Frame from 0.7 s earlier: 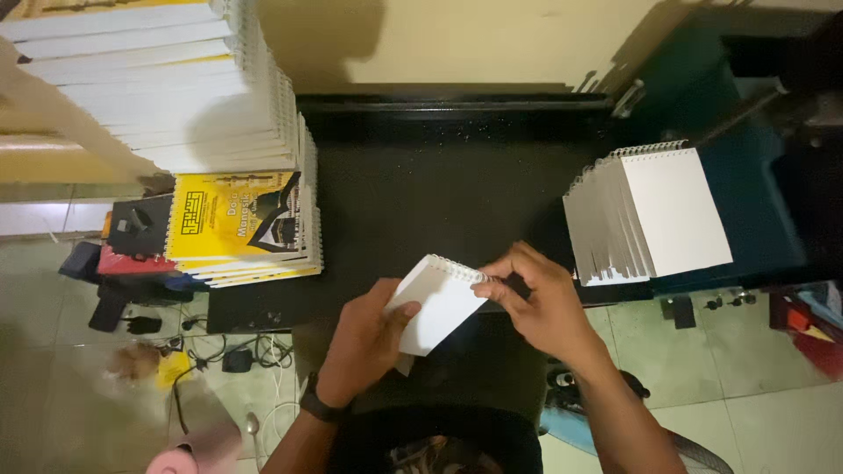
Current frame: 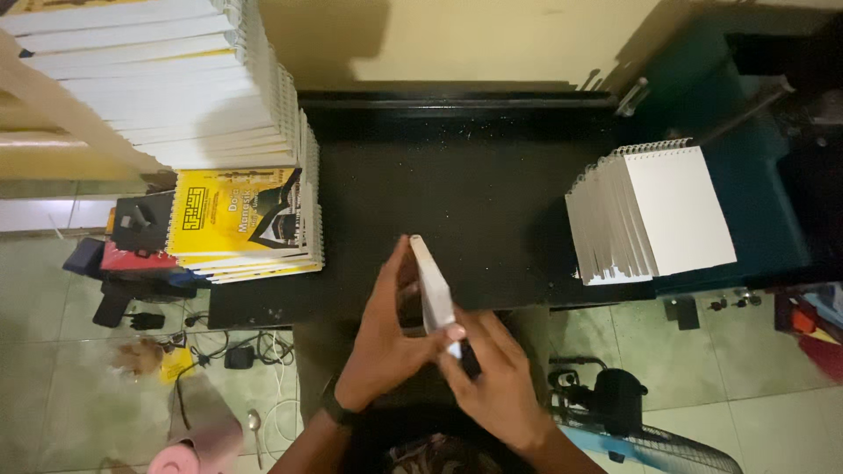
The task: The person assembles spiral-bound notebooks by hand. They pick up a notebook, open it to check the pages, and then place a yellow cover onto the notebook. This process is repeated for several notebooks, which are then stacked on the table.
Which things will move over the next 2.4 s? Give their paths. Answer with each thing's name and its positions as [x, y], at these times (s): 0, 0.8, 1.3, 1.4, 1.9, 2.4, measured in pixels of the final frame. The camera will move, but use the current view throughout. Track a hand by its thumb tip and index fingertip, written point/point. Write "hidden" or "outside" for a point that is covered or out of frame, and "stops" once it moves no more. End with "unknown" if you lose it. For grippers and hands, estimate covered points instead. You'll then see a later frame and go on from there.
small spiral notebook with yellow cover: [436, 295] [416, 320] [420, 338] [412, 341] [442, 363] [446, 314]
left hand: [456, 331]/[404, 245] [392, 307]/[433, 283] [402, 324]/[444, 283] [398, 327]/[453, 288] [396, 392]/[483, 377] [397, 313]/[423, 330]
right hand: [440, 362]/[444, 322] [472, 389]/[478, 363] [475, 418]/[501, 382] [495, 373]/[523, 357] [459, 256]/[463, 233] [489, 315]/[482, 297]

